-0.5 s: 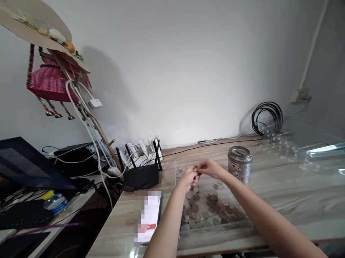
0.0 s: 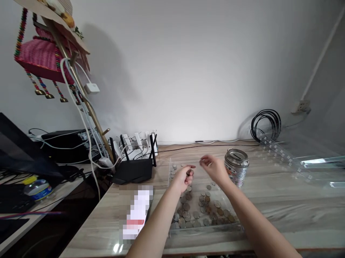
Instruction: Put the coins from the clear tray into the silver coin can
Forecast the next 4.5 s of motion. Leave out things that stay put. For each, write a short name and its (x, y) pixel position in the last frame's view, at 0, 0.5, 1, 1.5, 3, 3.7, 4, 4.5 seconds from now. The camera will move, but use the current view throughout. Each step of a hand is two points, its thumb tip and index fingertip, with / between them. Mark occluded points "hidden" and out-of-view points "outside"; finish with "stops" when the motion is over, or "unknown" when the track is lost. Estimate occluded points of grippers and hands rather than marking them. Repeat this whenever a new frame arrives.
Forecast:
right hand: (203, 164)/(201, 161) (238, 154)/(236, 153) (193, 174)/(191, 176) (195, 170)/(192, 171) (196, 171)/(195, 173) (235, 150)/(234, 146) (195, 177)/(193, 177) (237, 154)/(236, 154)

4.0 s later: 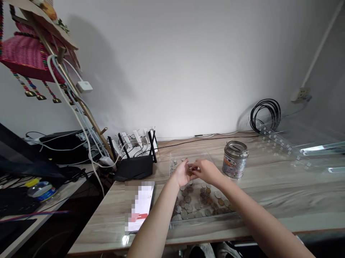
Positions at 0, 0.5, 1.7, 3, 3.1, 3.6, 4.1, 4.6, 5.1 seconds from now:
left hand: (189, 159)/(198, 164) (189, 160)/(197, 162) (199, 168)/(201, 168) (204, 200)/(205, 193) (205, 200)/(205, 191) (206, 192)/(205, 188) (206, 191)/(205, 187) (206, 191)/(205, 188) (203, 173)/(204, 176)
right hand: (195, 170)/(193, 170) (236, 145)/(236, 146) (239, 145)/(240, 146) (217, 213)/(214, 210) (218, 214)/(216, 212) (223, 211)/(220, 214) (233, 207)/(230, 214) (230, 207)/(222, 211) (217, 197)/(215, 199)

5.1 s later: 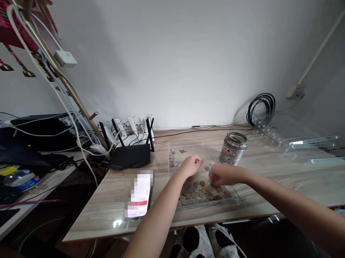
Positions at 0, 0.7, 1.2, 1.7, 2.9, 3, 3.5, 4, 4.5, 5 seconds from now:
handful of coins: (198, 162) (186, 154) (191, 158) (193, 160) (192, 159) (193, 158) (196, 153) (199, 155) (197, 154) hidden
left hand: (203, 162)/(203, 165) (187, 147)/(192, 151) (195, 152)/(198, 154) (197, 150)/(200, 157) (194, 152)/(199, 154) (195, 153)/(199, 153) (198, 153)/(199, 155) (201, 155)/(199, 157) (198, 154)/(200, 155) (183, 146)/(184, 145)
right hand: (216, 184)/(214, 186) (228, 134)/(227, 133) (218, 138)/(215, 137) (198, 157)/(196, 156) (196, 156)/(194, 157) (199, 152)/(197, 155) (206, 143)/(203, 145) (231, 134)/(229, 132) (224, 139)/(221, 138) (238, 137)/(236, 136)

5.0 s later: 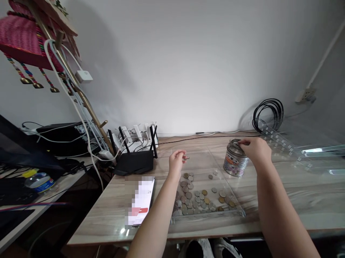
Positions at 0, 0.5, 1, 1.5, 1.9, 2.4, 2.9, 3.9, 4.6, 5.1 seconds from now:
left hand: (184, 153)/(186, 152) (185, 155)/(186, 154) (188, 157)/(191, 156) (183, 187)/(186, 180) (184, 191)/(185, 183) (184, 192)/(185, 184) (182, 196)/(184, 188) (179, 195)/(182, 193) (187, 200)/(188, 197) (191, 214)/(193, 207)
right hand: (241, 144)/(239, 143) (195, 178)/(191, 175) (196, 191)/(192, 187) (197, 181)/(191, 176) (194, 181)/(188, 177) (191, 184)/(187, 180) (193, 192)/(192, 190) (202, 209)/(196, 202) (205, 210)/(201, 208) (207, 207)/(204, 206)

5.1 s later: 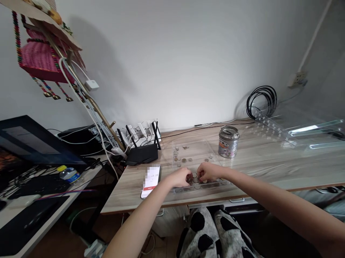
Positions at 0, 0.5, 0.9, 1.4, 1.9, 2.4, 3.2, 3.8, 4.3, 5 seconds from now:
handful of coins: (189, 178) (189, 179) (188, 178) (189, 178) (189, 163) (179, 166) hidden hidden (188, 151) (193, 153)
left hand: (189, 186)/(191, 182) (189, 187)/(191, 183) (189, 187)/(190, 183) (188, 186)/(191, 184) (189, 156)/(194, 160) (183, 159)/(185, 161) (188, 180)/(188, 176) (187, 177)/(187, 178) (192, 145)/(192, 147) (200, 148)/(202, 153)
right hand: (202, 181)/(200, 180) (202, 186)/(195, 184) (202, 185)/(193, 183) (205, 185)/(200, 184) (194, 163)/(193, 161) (196, 174)/(193, 170) (200, 181)/(197, 178) (201, 185)/(197, 184) (190, 147)/(189, 150) (228, 128)/(230, 129)

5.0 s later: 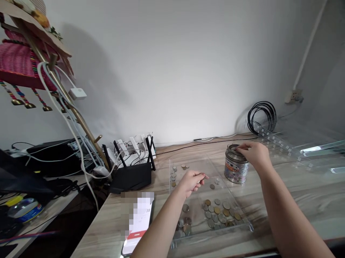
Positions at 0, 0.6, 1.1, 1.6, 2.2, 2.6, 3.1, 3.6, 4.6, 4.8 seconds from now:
handful of coins: (198, 180) (195, 178) (193, 177) (196, 175) (197, 178) (196, 176) (197, 178) (197, 175) stops
left hand: (207, 174)/(209, 180) (198, 167)/(201, 172) (195, 175)/(198, 170) (199, 169)/(200, 165) (200, 176)/(201, 173) (201, 171)/(201, 172) (199, 178)/(201, 171) (199, 171)/(199, 166) (201, 168)/(201, 173) (200, 168)/(201, 173)
right hand: (238, 148)/(240, 149) (200, 170)/(198, 172) (240, 148)/(239, 148) (199, 171)/(197, 173) (240, 148)/(239, 147) (203, 166)/(200, 167) (230, 149)/(229, 147) (211, 159)/(209, 160) (225, 150)/(223, 148) (201, 169)/(198, 169)

